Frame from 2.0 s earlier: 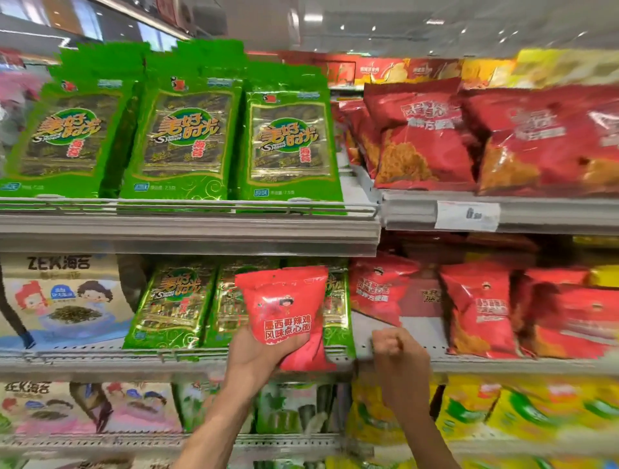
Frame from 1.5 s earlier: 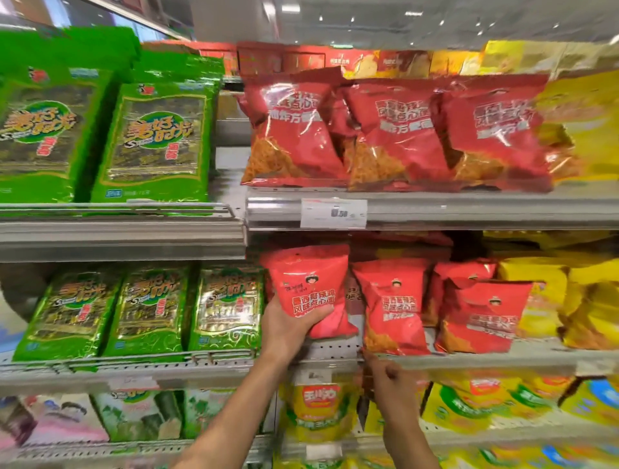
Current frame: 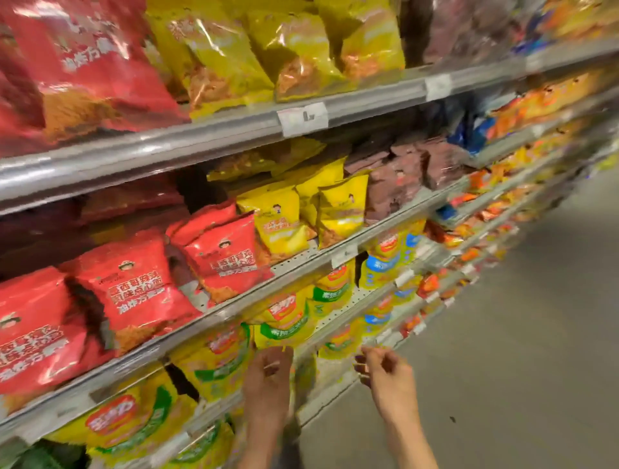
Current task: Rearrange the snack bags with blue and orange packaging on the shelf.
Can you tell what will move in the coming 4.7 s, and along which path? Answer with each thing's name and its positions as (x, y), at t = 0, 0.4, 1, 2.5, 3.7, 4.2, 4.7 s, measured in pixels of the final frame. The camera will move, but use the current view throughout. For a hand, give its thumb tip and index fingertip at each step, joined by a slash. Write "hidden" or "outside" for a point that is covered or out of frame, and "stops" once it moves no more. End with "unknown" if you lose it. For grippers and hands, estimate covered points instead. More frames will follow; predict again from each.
blue chip bag: hidden hidden hidden (504, 168) (493, 175) (515, 170) (535, 166)
left hand: (288, 350)/(289, 355) (482, 302)/(485, 313) (563, 243)/(571, 243) (499, 174)/(482, 177) (493, 167)/(490, 171) (506, 159)/(490, 168) (500, 161)/(496, 165)
right hand: (364, 352)/(358, 360) outside outside (504, 165)/(502, 164) (490, 170)/(483, 171) (516, 170)/(510, 164) (536, 172)/(535, 166)

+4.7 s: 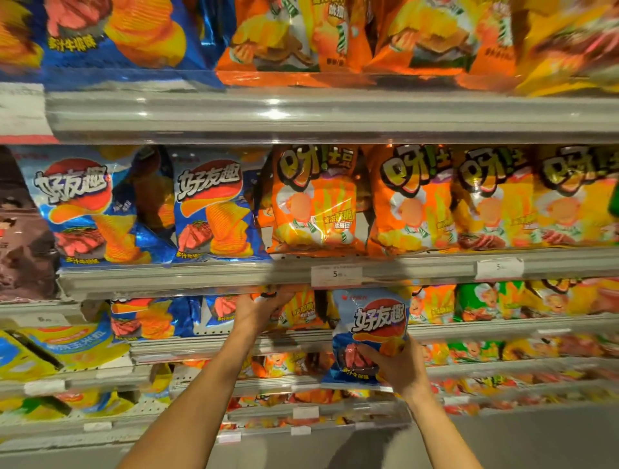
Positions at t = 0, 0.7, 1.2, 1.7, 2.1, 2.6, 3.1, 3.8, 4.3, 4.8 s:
blue chip bag: (369, 337) (354, 339) (220, 348) (212, 315) stops
yellow potato stick bag: (360, 307) (360, 307) (360, 307) (360, 307) (360, 307) (360, 307) (360, 307) (365, 308) (366, 306) (393, 303)
orange potato stick bag: (432, 304) (432, 304) (432, 304) (432, 304) (432, 304) (432, 304) (432, 304) (422, 305) (425, 303) (477, 317)
left hand: (288, 294)/(278, 295) (296, 307)/(281, 310) (181, 353)/(188, 342) (174, 363)/(169, 325) (179, 362)/(175, 327) (214, 363)/(211, 347) (327, 334)/(329, 328) (370, 304)/(341, 286) (376, 299)/(335, 299) (403, 304)/(380, 302)
right hand: (358, 350)/(374, 335) (345, 357)/(366, 334) (217, 352)/(232, 336) (210, 305)/(233, 299) (201, 312)/(241, 288) (224, 330)/(248, 312) (400, 323)/(399, 320) (418, 309)/(433, 289) (419, 298)/(434, 282) (475, 324)/(475, 305)

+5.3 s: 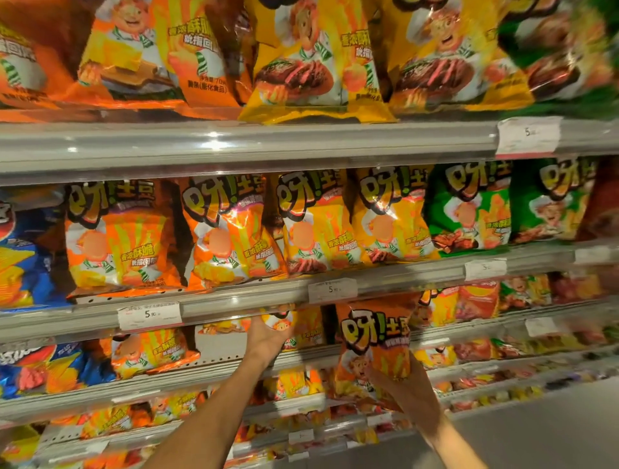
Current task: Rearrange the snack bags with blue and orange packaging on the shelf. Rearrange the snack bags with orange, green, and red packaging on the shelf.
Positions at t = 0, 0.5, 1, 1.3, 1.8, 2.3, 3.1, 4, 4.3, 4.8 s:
orange potato stick bag: (375, 348) (368, 360) (311, 379) (231, 379) (220, 337) (215, 339) (225, 340) stops
yellow potato stick bag: (437, 307) (437, 307) (437, 307) (437, 307) (437, 307) (437, 307) (437, 307) (437, 307) (424, 308) (420, 311)
left hand: (298, 327)/(282, 316) (310, 334)/(289, 321) (252, 355)/(257, 347) (174, 386)/(175, 373) (158, 392)/(159, 367) (161, 395)/(158, 366) (225, 371)/(223, 361) (383, 333)/(366, 325) (385, 317)/(341, 308) (386, 314)/(358, 303)
right hand: (363, 372)/(378, 349) (357, 386)/(375, 360) (297, 412)/(324, 377) (222, 412)/(251, 374) (206, 329)/(228, 321) (202, 333)/(232, 324) (274, 357)/(279, 346) (444, 324)/(452, 314) (427, 315)/(431, 298) (420, 310)/(431, 283)

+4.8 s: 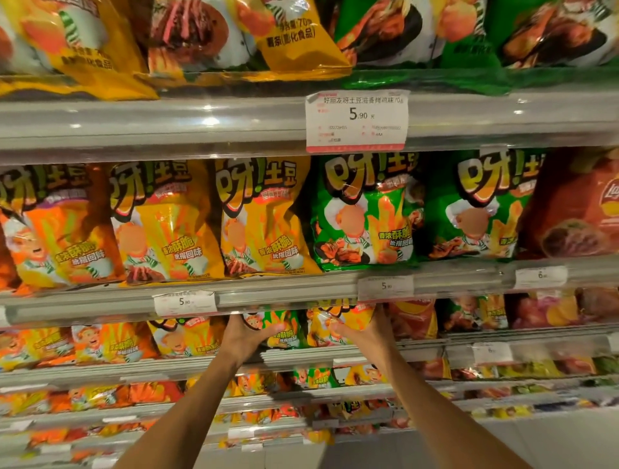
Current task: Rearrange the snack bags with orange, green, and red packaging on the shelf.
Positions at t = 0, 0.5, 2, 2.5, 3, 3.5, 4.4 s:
green potato stick bag: (275, 329) (281, 328) (339, 323) (345, 325) stops
yellow potato stick bag: (340, 324) (347, 323) (414, 370) (282, 373) (264, 328) (260, 328) (267, 330)
left hand: (285, 327)/(266, 310) (286, 330)/(269, 316) (347, 343)/(316, 321) (232, 370)/(227, 361) (214, 386)/(210, 348) (214, 388)/(209, 349) (335, 362)/(330, 350)
right hand: (329, 324)/(358, 292) (342, 320)/(376, 289) (406, 403)/(430, 366) (277, 409)/(295, 358) (259, 319)/(282, 310) (245, 326)/(283, 298) (377, 349)/(383, 342)

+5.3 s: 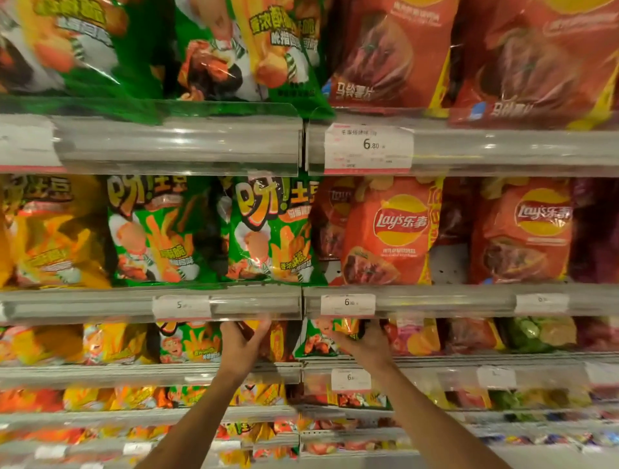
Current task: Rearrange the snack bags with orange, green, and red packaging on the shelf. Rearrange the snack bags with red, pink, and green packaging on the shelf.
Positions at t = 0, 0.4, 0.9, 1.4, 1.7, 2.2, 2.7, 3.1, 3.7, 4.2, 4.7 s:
red Lay's chip bag: (266, 339) (268, 341) (269, 339) (309, 333) (338, 334) (339, 331) (339, 335) stops
green potato stick bag: (327, 337) (328, 340) (330, 337) (398, 346) (439, 358) (409, 367) (322, 365) (263, 340) stops
left hand: (268, 321)/(259, 319) (277, 342)/(270, 327) (275, 334)/(265, 321) (315, 328)/(297, 314) (349, 332)/(315, 311) (353, 344)/(321, 317) (264, 375)/(260, 351) (230, 388)/(223, 353) (231, 393)/(224, 355) (234, 387)/(224, 355) (328, 379)/(326, 369)
right hand: (328, 334)/(356, 312) (322, 336)/(341, 319) (324, 328)/(341, 318) (386, 354)/(410, 331) (420, 376)/(444, 359) (393, 396)/(413, 368) (310, 390)/(327, 360) (255, 331)/(283, 320) (245, 344)/(273, 326) (273, 360)/(295, 344) (416, 378)/(400, 384)

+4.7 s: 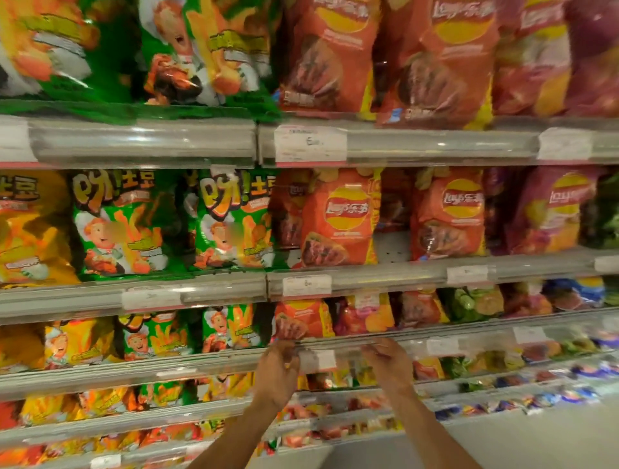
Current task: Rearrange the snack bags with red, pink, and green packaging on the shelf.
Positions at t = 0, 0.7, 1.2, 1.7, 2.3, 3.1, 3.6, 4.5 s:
pink Lay's chip bag: (365, 313) (386, 309) (379, 312) (377, 311) (380, 310) (444, 306) stops
red Lay's chip bag: (423, 308) (423, 308) (413, 312) (420, 311) (433, 310) (512, 319) (487, 319) (368, 312)
left hand: (294, 358)/(293, 349) (376, 319)/(346, 307) (372, 316)/(358, 306) (370, 314)/(357, 308) (370, 314)/(360, 306) (433, 302)/(412, 300) (435, 315)/(414, 305) (340, 351)/(328, 328)
right hand: (372, 351)/(358, 355) (429, 313)/(442, 303) (405, 307)/(412, 293) (413, 304)/(427, 293) (425, 302)/(445, 295) (499, 330)/(519, 318) (476, 335)/(495, 319) (361, 308)/(376, 297)

